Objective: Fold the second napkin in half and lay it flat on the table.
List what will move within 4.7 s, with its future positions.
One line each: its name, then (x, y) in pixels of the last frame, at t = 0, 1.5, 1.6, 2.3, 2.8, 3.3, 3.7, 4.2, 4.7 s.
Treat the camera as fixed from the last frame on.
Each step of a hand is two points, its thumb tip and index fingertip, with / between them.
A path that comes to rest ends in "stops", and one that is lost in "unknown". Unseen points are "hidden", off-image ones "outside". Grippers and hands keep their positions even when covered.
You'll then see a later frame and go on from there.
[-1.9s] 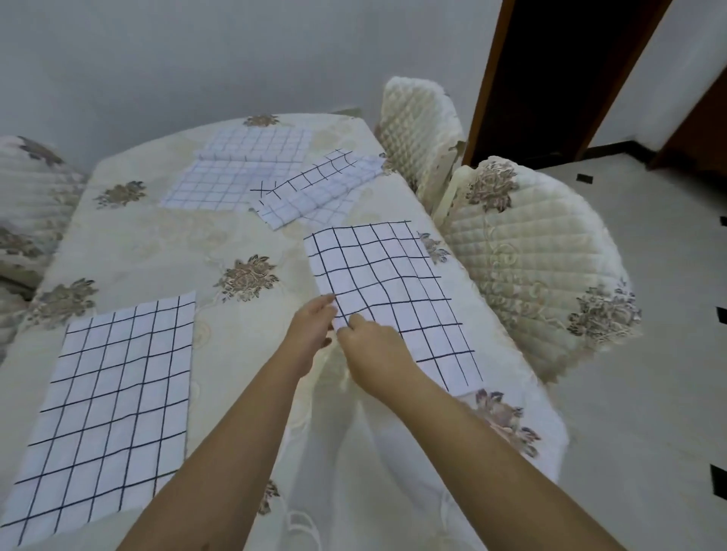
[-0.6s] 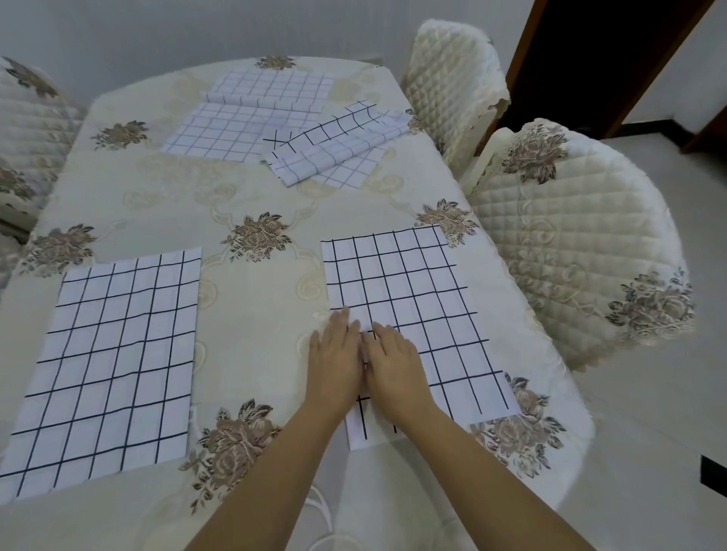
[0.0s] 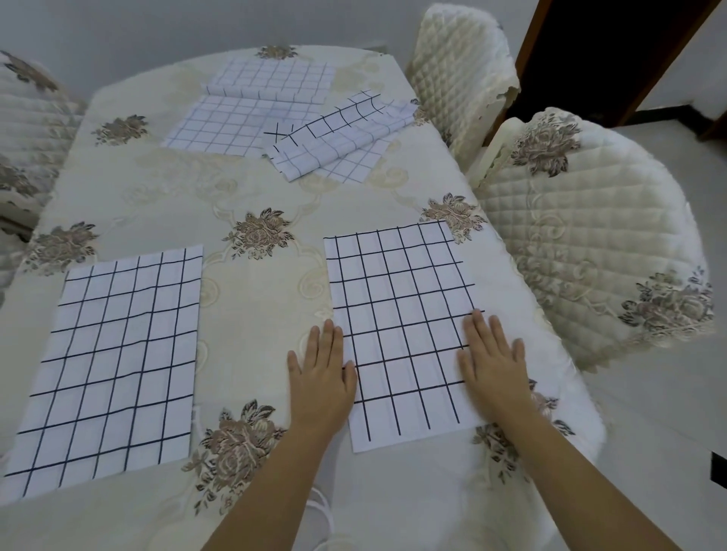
white grid-pattern napkin: (407, 324) (404, 321) (404, 321) (403, 313) (402, 309) (407, 304) stops
left hand: (348, 365)/(338, 343) (330, 257)/(309, 245) (332, 255)/(312, 245) (340, 260)/(328, 261) (337, 261)/(329, 262) (352, 266)/(349, 257) (333, 246)/(325, 227) (358, 317)/(350, 298) (344, 348)/(324, 322)
right hand: (464, 350)/(467, 315) (428, 258)/(434, 252) (430, 258)/(434, 253) (407, 260)/(415, 253) (404, 261)/(411, 242) (375, 260)/(372, 249) (405, 237)/(409, 216) (383, 305)/(386, 285) (407, 329)/(413, 307)

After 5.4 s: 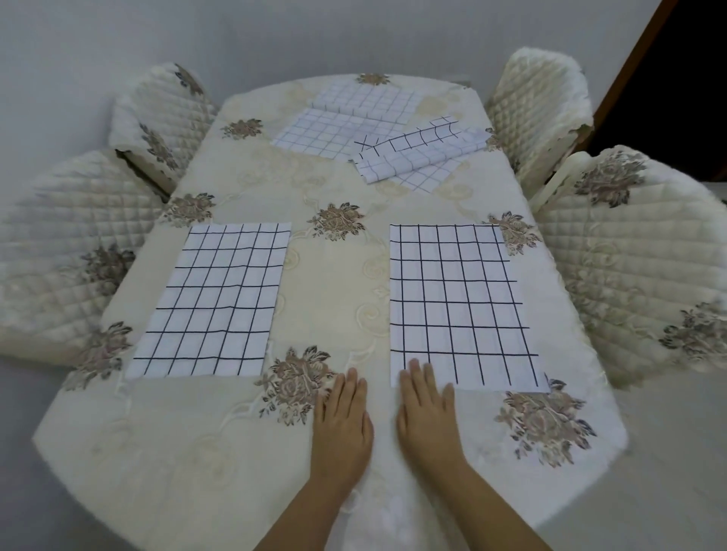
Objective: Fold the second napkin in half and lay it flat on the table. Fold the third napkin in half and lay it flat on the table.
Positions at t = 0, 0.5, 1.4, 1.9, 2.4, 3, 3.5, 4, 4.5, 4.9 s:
left hand: (364, 420)/(366, 392) (340, 496)/(346, 455) outside outside outside (712, 40)/(724, 30) outside outside (429, 7)/(426, 4) (379, 35)/(376, 31)
right hand: (404, 411)/(405, 379) (394, 483)/(376, 466) outside outside outside outside outside outside outside (368, 26)/(371, 19)

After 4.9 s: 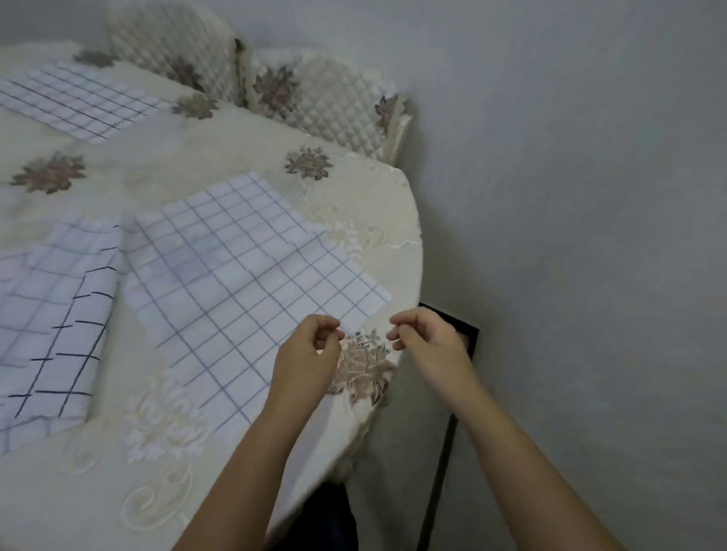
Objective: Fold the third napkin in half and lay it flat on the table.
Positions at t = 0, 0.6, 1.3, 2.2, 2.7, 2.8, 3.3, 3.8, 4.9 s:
white grid-pattern napkin: (244, 290) (251, 277) (256, 258) (195, 96) (145, 40) (141, 42) (147, 38) (246, 106) (360, 312)
left hand: (332, 328)/(343, 320) (311, 381)/(301, 356) (339, 307)/(303, 296) outside outside outside outside (156, 68)/(168, 79) (259, 349)/(272, 361)
right hand: (399, 327)/(388, 322) (313, 332)/(300, 318) (328, 282)/(318, 283) outside outside outside outside outside (388, 208)/(394, 212)

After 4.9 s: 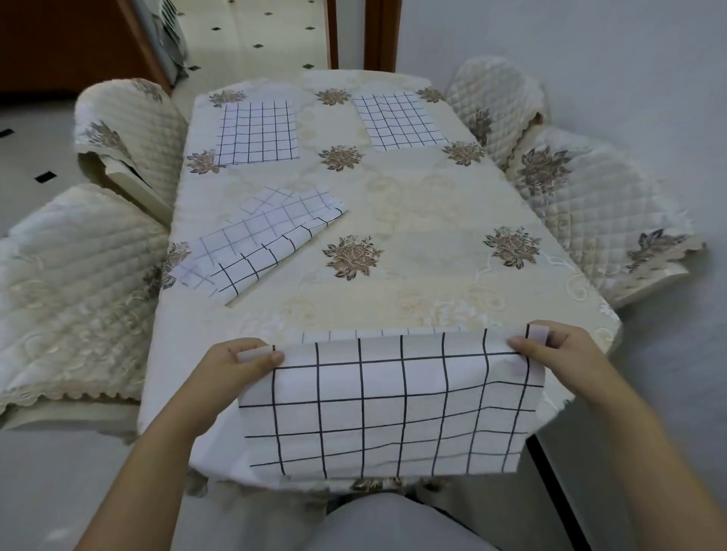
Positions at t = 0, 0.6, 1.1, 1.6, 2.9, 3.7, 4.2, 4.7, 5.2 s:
white grid-pattern napkin: (389, 403) (395, 430) (386, 419) (387, 414) (386, 384) (534, 216) (524, 193) (489, 268) (474, 273)
left hand: (287, 353)/(280, 369) (295, 386)/(289, 382) (278, 392)/(269, 379) (381, 503)/(375, 446) (285, 375)/(275, 382) (428, 184)/(430, 180) (439, 200)/(438, 215) (452, 283)/(456, 287) (438, 292)/(432, 292)
right hand: (510, 341)/(511, 349) (481, 376)/(483, 383) (469, 351)/(472, 358) (379, 476)/(372, 435) (491, 366)/(502, 381) (644, 122)/(656, 138) (545, 218)/(534, 222) (511, 298)/(495, 314) (506, 333)/(492, 317)

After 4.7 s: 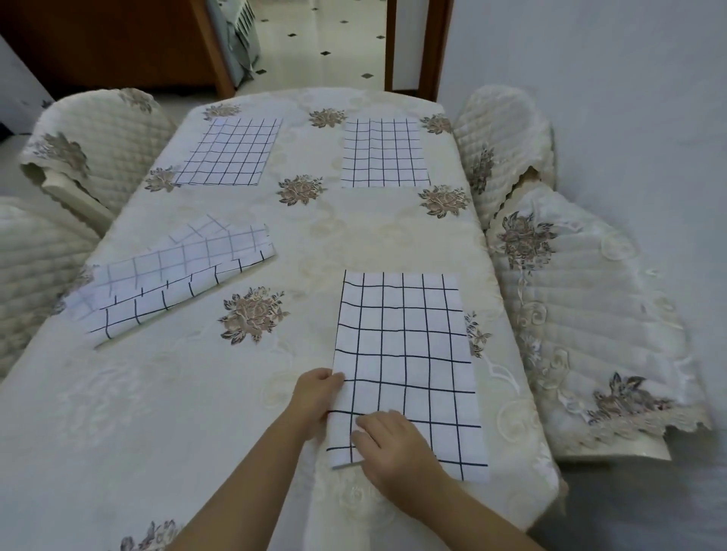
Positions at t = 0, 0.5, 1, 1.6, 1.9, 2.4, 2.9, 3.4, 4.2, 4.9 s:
white grid-pattern napkin: (403, 364) (388, 364) stops
left hand: (342, 377)/(338, 386) (320, 386)/(316, 382) (323, 422)/(326, 396) (336, 425)/(328, 390) (352, 382)/(345, 363) (330, 340)/(322, 322) (350, 304)/(343, 278) (364, 296)/(364, 272) (349, 346)/(345, 328) (348, 375)/(348, 344)
right hand: (379, 430)/(365, 440) (367, 475)/(366, 441) (343, 440)/(346, 408) (437, 400)/(444, 376) (366, 379)/(372, 359) (440, 334)/(448, 322) (382, 315)/(385, 297) (384, 296)/(388, 284) (362, 344)/(371, 325) (371, 388)/(378, 369)

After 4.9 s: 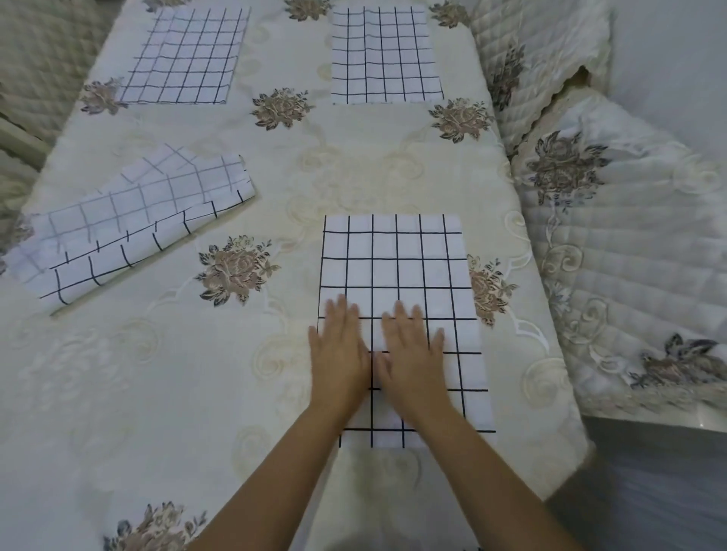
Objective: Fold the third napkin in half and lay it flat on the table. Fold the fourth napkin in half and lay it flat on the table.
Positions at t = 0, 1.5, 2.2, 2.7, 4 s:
white grid-pattern napkin: (136, 227) (136, 227) (136, 227) (136, 227) (99, 372)
left hand: (354, 337)/(352, 301) (362, 421)/(358, 379) (239, 442)/(253, 403) (64, 379)/(74, 347) outside
right hand: (381, 351)/(387, 328) (370, 428)/(373, 386) (320, 431)/(349, 375) (131, 414)/(151, 372) (137, 383)/(178, 353)

